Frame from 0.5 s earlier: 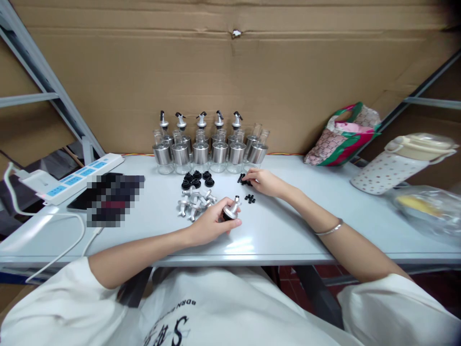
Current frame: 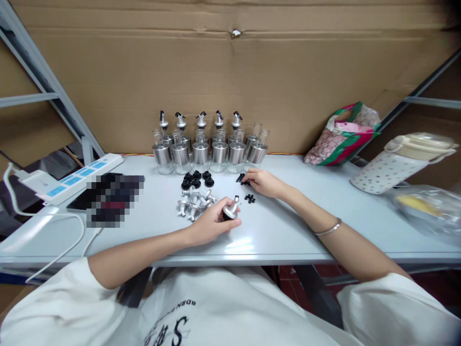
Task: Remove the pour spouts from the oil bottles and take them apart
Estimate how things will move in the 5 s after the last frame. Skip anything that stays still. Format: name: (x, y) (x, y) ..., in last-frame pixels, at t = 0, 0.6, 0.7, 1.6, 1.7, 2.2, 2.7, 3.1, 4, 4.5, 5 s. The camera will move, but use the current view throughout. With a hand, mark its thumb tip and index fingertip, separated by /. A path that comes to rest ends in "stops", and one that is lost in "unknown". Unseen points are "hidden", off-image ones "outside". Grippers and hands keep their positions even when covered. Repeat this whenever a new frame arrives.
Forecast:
silver pour spout body: (232, 210) (227, 202) (226, 201) (231, 204) stops
black rubber stopper: (227, 217) (224, 209) (224, 208) (228, 209) (228, 209) hidden hidden hidden hidden hidden hidden
small black spout tip: (237, 198) (231, 190) (232, 190) (243, 174) (244, 177) (248, 191) (248, 197) (245, 197) hidden hidden hidden
left hand: (243, 221)/(236, 214) (240, 209)/(235, 208) stops
right hand: (251, 180)/(241, 183) (241, 181)/(231, 171) (238, 189)/(226, 181) (244, 176)/(241, 177) (244, 178)/(242, 182) (251, 192)/(247, 196) (257, 204)/(247, 199) (253, 206)/(243, 198) (257, 207)/(245, 196) (256, 209)/(245, 198) (253, 207)/(244, 200)

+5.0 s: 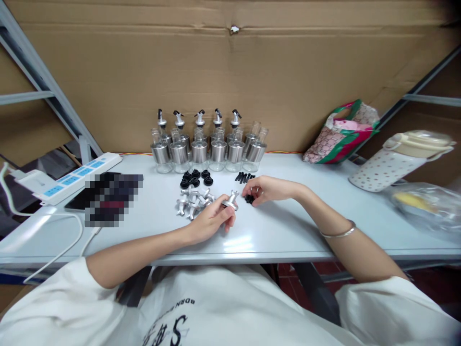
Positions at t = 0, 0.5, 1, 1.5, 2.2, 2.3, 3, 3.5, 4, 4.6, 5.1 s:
right hand: (252, 206)/(243, 199) (248, 210)/(242, 203) (247, 206)/(243, 204) (253, 202)/(248, 197) (249, 211)/(244, 198) (246, 211)/(244, 199) (242, 205)/(243, 204) (245, 204)/(243, 205) (250, 197)/(249, 197) (260, 202)/(247, 190) (257, 197)/(249, 191)

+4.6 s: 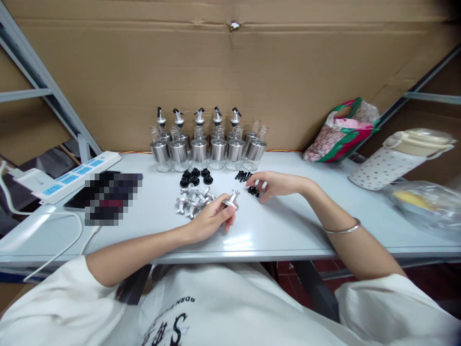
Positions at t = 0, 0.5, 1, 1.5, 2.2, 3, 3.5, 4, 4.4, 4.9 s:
silver pour spout body: (232, 200) (232, 201) (228, 203) (231, 206) (233, 203) (235, 201) (252, 172) (230, 193) (221, 200) (214, 200)
black rubber stopper: hidden hidden (223, 206) (225, 208) (227, 205) (229, 200) (175, 166) (177, 174) stops
left hand: (237, 205)/(234, 211) (236, 204)/(234, 211) (223, 194)/(227, 221) (226, 192)/(224, 222) (230, 190)/(223, 221) (233, 201)/(220, 215) (173, 169)/(172, 164) (174, 177)/(176, 170) (206, 213)/(209, 180) (206, 210)/(214, 195)
right hand: (260, 201)/(247, 189) (257, 196)/(249, 189) (232, 207)/(227, 199) (233, 212)/(236, 201) (234, 207)/(240, 200) (238, 207)/(248, 200) (262, 170)/(254, 174) (235, 194)/(235, 196) (228, 203)/(228, 206) (227, 209)/(214, 200)

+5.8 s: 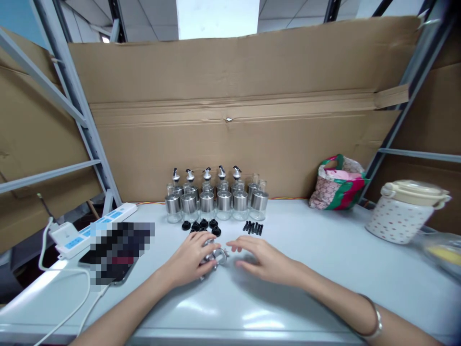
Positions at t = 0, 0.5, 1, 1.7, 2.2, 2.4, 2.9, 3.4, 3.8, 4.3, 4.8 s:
glass oil bottle with steel sleeve: (238, 189) (238, 189) (240, 176) (237, 254) (238, 259) (246, 279) (243, 279) (245, 276) (243, 271) (242, 200) (239, 200)
silver pour spout body: (236, 174) (236, 173) (246, 152) (228, 209) (233, 216) (232, 218) (229, 215) (243, 203) (245, 212) (267, 174) (251, 189)
black spout lever: (238, 168) (237, 167) (247, 146) (223, 198) (226, 205) (228, 205) (230, 202) (254, 193) (244, 206) (269, 170) (267, 174)
left hand: (214, 261)/(222, 248) (215, 263)/(227, 253) (212, 254)/(225, 245) (263, 285)/(246, 251) unknown
right hand: (239, 261)/(226, 246) (237, 169)/(238, 166) (238, 156)/(244, 152) (230, 212)/(220, 210) (218, 220)/(224, 227) (221, 222)/(223, 230) (225, 206)/(222, 222) (248, 193)/(232, 202) (235, 221)/(236, 221) (253, 180)/(259, 175) (253, 194)/(244, 188)

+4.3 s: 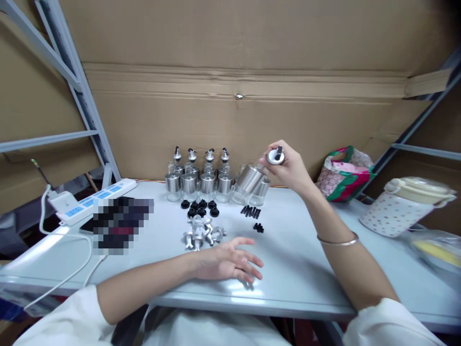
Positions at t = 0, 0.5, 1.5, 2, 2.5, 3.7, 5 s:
glass oil bottle with steel sleeve: (249, 181) (243, 183) (240, 171) stops
silver pour spout body: (276, 157) (254, 173) (271, 167) (243, 224) (242, 234) (238, 236) (238, 243)
black spout lever: (279, 153) (274, 158) (268, 164) (249, 217) (244, 224) (240, 227) (271, 217)
left hand: (247, 261)/(256, 244) (248, 256)/(257, 248) (249, 257)/(259, 252) (234, 222)/(249, 252) (239, 229)/(238, 251) (247, 249)/(243, 242) (248, 260)/(241, 244)
right hand: (259, 162)/(267, 158) (255, 178)/(248, 171) (268, 172)/(268, 168) (231, 233)/(229, 227) (243, 238)/(240, 225) (237, 238)/(238, 224) (264, 207)/(263, 213)

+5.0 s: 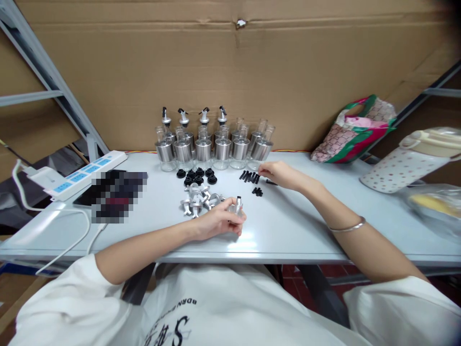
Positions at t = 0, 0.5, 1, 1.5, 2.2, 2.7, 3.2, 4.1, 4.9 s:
black spout lever: (269, 182) (273, 181) (270, 182) (263, 173) (257, 178) hidden hidden hidden hidden
right hand: (263, 172)/(262, 178) (276, 181)/(272, 182) (272, 177)/(268, 180) (264, 176)/(261, 174) (260, 180)/(251, 177) (250, 180)/(242, 173) (248, 179)/(240, 173) (250, 177)/(240, 174) (260, 178)/(250, 176)

